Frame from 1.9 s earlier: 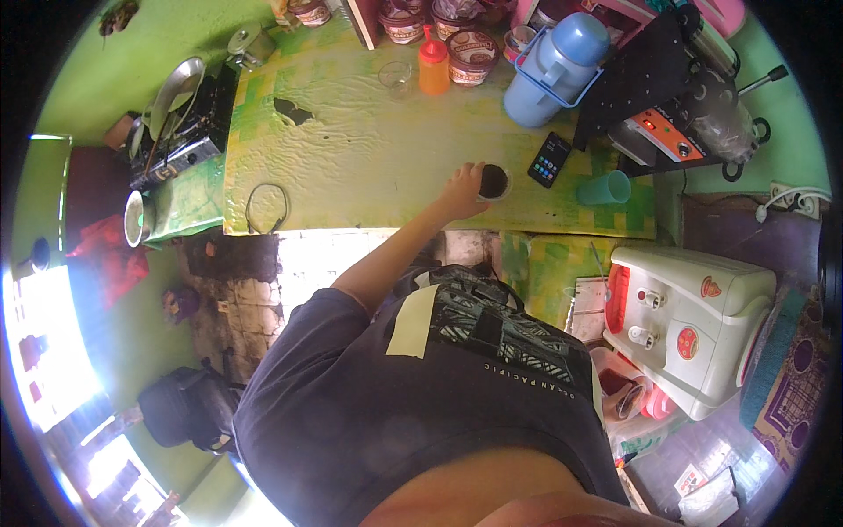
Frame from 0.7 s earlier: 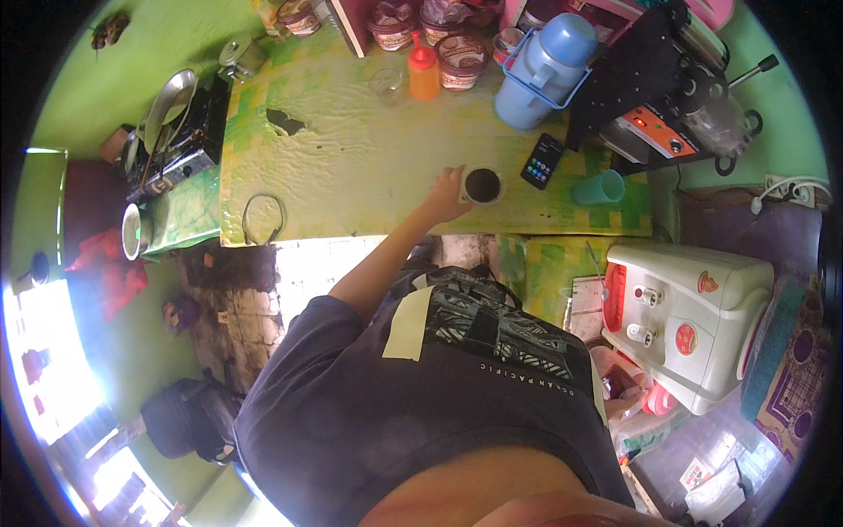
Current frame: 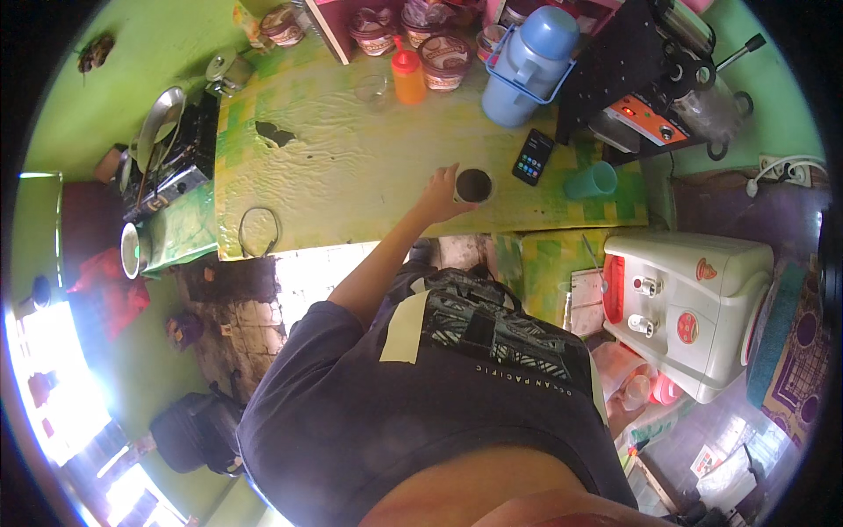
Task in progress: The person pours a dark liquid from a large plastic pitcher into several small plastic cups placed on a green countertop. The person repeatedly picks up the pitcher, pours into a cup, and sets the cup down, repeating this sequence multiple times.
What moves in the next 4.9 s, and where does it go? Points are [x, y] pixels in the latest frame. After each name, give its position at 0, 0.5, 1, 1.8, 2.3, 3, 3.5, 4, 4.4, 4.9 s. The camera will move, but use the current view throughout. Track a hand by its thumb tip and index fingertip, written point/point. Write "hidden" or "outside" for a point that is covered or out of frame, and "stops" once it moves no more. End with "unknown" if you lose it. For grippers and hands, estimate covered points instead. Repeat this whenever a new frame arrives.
clear plastic cup: [472, 186] [474, 185] [474, 184] [474, 183] [473, 183] [472, 182] [465, 199] [464, 219] [486, 224] [504, 229]
clear plastic cup: [635, 390] [638, 380] [603, 347] hidden hidden [575, 281] [545, 254] [545, 254] hidden hidden
left hand: [472, 209]/[455, 163] [482, 207]/[467, 159] [479, 205]/[469, 159] [478, 203]/[469, 161] [477, 203]/[467, 160] [476, 202]/[466, 161] [471, 212]/[456, 177] [464, 240]/[460, 195] [491, 249]/[482, 196] [510, 255]/[500, 185]
right hand: [644, 398]/[644, 391] [638, 366]/[646, 366] [601, 324]/[619, 335] [575, 315]/[595, 333] unknown

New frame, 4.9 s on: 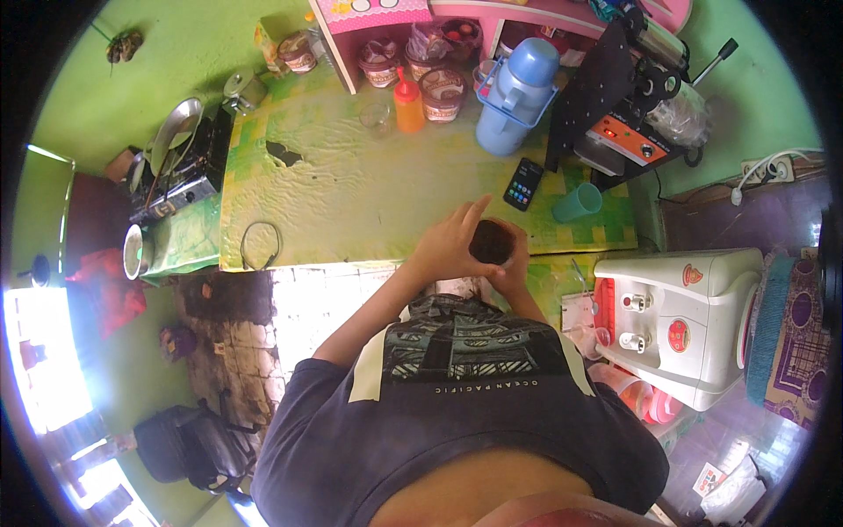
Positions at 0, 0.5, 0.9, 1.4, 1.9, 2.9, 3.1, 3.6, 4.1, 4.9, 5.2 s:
clear plastic cup: [491, 242] [604, 325] [626, 401] [615, 405] [620, 399] [628, 408] [630, 412] [601, 404] [546, 372] [549, 348] [549, 348]
left hand: [497, 266]/[487, 200] [435, 242]/[427, 221] [421, 255]/[410, 237] [419, 253]/[410, 236] [417, 255]/[410, 237] [415, 257]/[410, 237] [415, 252]/[410, 231] [454, 241]/[460, 221] [445, 258]/[460, 244] [500, 275]/[509, 238] [523, 277]/[535, 237]
right hand: [471, 257]/[501, 221] [596, 317]/[622, 319] [625, 386]/[646, 395] [623, 396]/[646, 402] [627, 397]/[647, 401] [635, 407]/[650, 408] [637, 409]/[649, 407] [599, 408]/[611, 414] [535, 368]/[553, 386] [548, 380]/[561, 395] [578, 395]/[580, 400]

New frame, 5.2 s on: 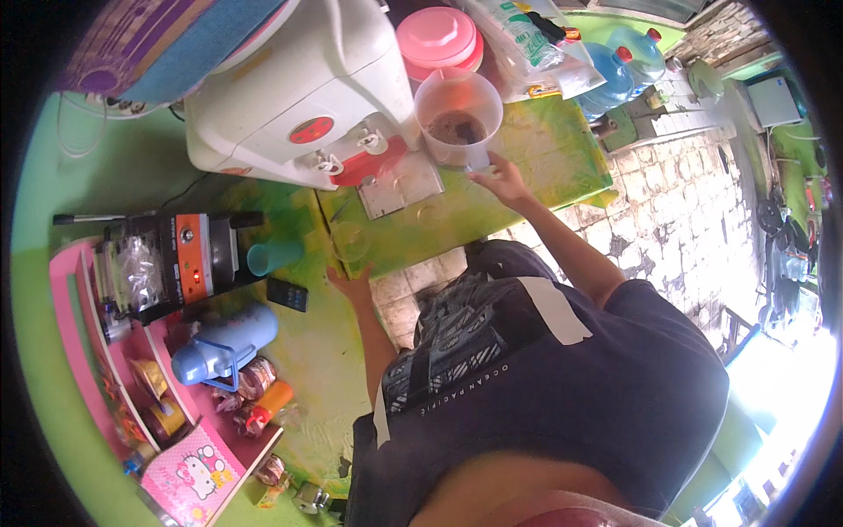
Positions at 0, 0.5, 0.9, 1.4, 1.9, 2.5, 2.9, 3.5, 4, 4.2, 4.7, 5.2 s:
clear plastic cup: [349, 248] [346, 237] [366, 228] [473, 160] [490, 158] [500, 160] stops
large translucent plastic pitcher: [458, 119] [474, 125] [558, 150] [566, 143] [583, 124] [584, 128] [584, 129] [583, 133] [585, 133] [588, 131] stops
left hand: [368, 262]/[327, 263] [366, 239]/[331, 235] [389, 217]/[352, 214] [488, 178]/[465, 138] [509, 180]/[489, 131] [520, 183]/[500, 129] [522, 185]/[503, 127] [520, 186]/[499, 128] stops
right hand: [468, 176]/[478, 159] [505, 158]/[510, 155] [584, 187]/[580, 182] [597, 174]/[601, 166] [628, 144]/[640, 121] [639, 152]/[639, 108] [641, 152]/[636, 105] [636, 152]/[633, 96] [644, 160]/[633, 97] [639, 154]/[632, 93] [636, 145]/[637, 109] [632, 141]/[636, 104]

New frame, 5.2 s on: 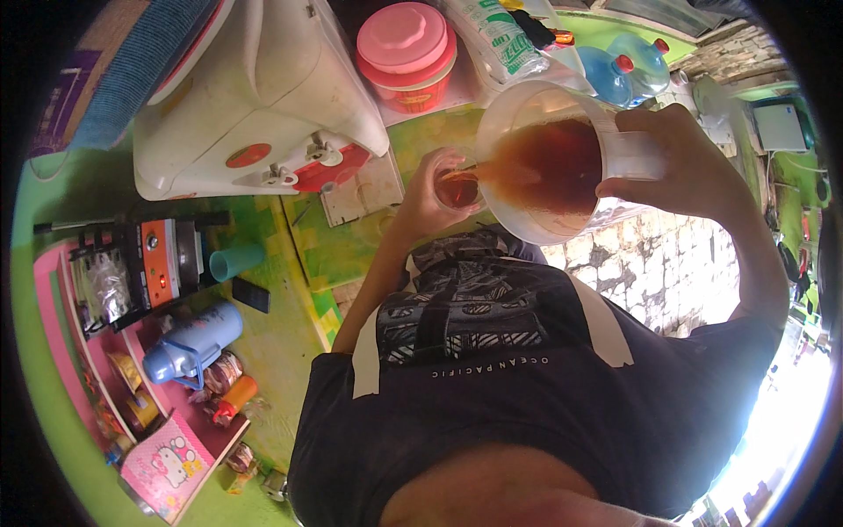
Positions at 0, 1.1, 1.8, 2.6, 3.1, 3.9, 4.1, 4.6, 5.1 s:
clear plastic cup: [457, 182] [459, 184] [460, 187] [458, 192] [452, 190] [417, 180] [404, 174] [380, 194] [341, 249]
large translucent plastic pitcher: [551, 163] [550, 170] [551, 171] [552, 179] [544, 173] [530, 136] [523, 136] [526, 148] [527, 149]
left hand: [476, 209]/[452, 146] [479, 211]/[458, 152] [480, 215]/[457, 150] [477, 215]/[450, 157] [473, 211]/[443, 154] [434, 189]/[402, 147] [423, 186]/[390, 146] [400, 203]/[367, 168] [376, 243]/[325, 217]
right hand: [605, 191]/[620, 140] [605, 210]/[603, 136] [608, 211]/[608, 129] [603, 220]/[603, 141] [596, 215]/[597, 139] [591, 144]/[595, 130] [577, 156]/[573, 152] [552, 185]/[549, 186] [431, 208]/[430, 182]

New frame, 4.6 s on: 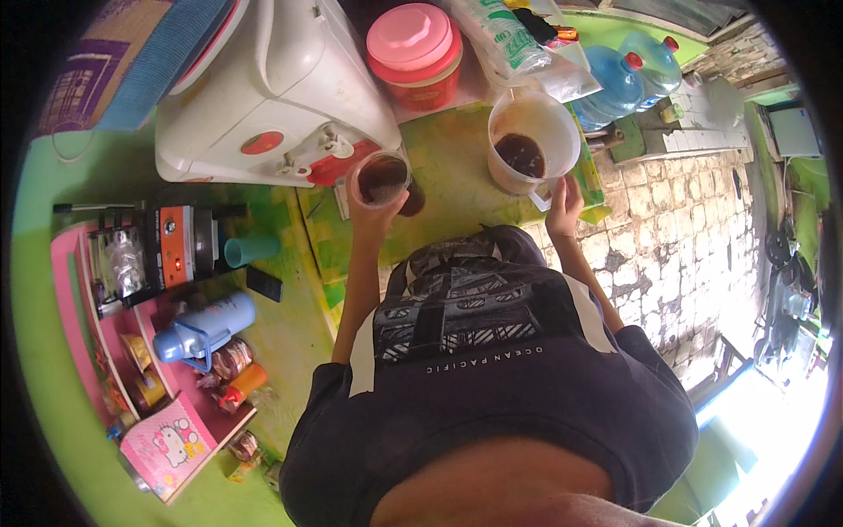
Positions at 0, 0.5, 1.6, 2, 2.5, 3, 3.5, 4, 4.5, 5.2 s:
clear plastic cup: hidden hidden hidden hidden hidden [374, 233] [374, 233] [395, 221] [413, 199] [423, 174]
clear plastic cup: [385, 182] [344, 231] [302, 424] [316, 419] [330, 406] [328, 407] [328, 407] hidden hidden hidden
large translucent plastic pitcher: [532, 142] [533, 143] [533, 143] [533, 143] [533, 143] [533, 143] [533, 143] [533, 143] [520, 138] [514, 141]
left hand: [406, 193]/[374, 158] [380, 229]/[332, 202] [321, 402]/[297, 413] [330, 400]/[315, 410] [352, 391]/[338, 403] [381, 359]/[373, 363] [383, 281]/[358, 255] [418, 232]/[386, 207] [435, 222]/[416, 193] [454, 199]/[428, 149]
right hand: [558, 178]/[556, 180] [434, 196]/[433, 171] [323, 403]/[300, 401] [333, 400]/[315, 399] [339, 389]/[321, 389] [363, 323]/[356, 311] [421, 227]/[417, 217] [561, 182]/[565, 180] [552, 163]/[547, 181] [564, 124]/[600, 120]

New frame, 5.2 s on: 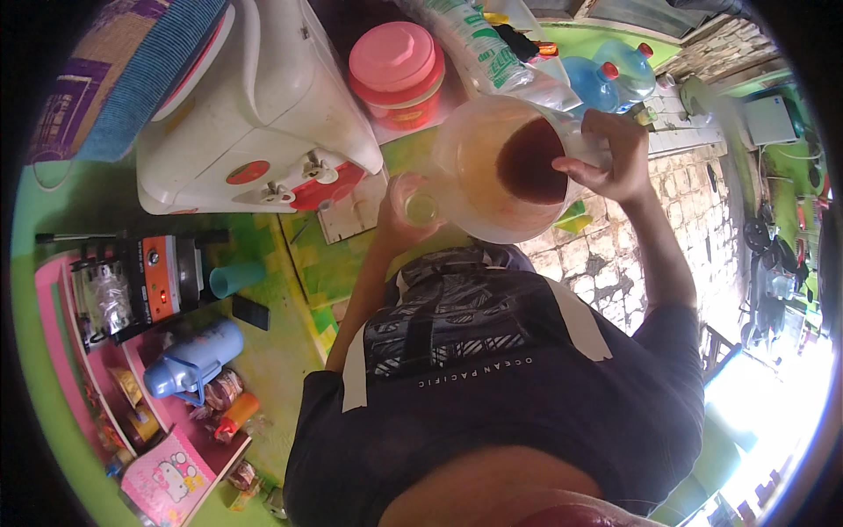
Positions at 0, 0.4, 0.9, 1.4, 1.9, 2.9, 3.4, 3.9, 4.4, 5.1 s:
clear plastic cup: [418, 203] [425, 193] [419, 200] [419, 200] [412, 198] [417, 203] [421, 217] [421, 236] [421, 242] [423, 232]
large translucent plastic pitcher: [507, 167] [524, 145] [513, 150] [515, 139] [514, 132] [515, 125] [513, 128] [510, 133] [507, 139] [500, 145]
left hand: [442, 221]/[415, 173] [454, 216]/[419, 152] [453, 221]/[423, 153] [455, 223]/[426, 155] [451, 221]/[421, 154] [451, 222]/[424, 160] [441, 225]/[427, 162] [409, 230]/[445, 185] [406, 231]/[457, 203] [410, 221]/[438, 169]
right hand: [556, 150]/[589, 143] [583, 99]/[604, 90] [577, 87]/[589, 71] [575, 69]/[583, 53] [592, 56]/[614, 45] [597, 37]/[630, 38] [594, 34]/[631, 38] [589, 40]/[623, 42] [585, 47]/[621, 49] [569, 54]/[609, 52]

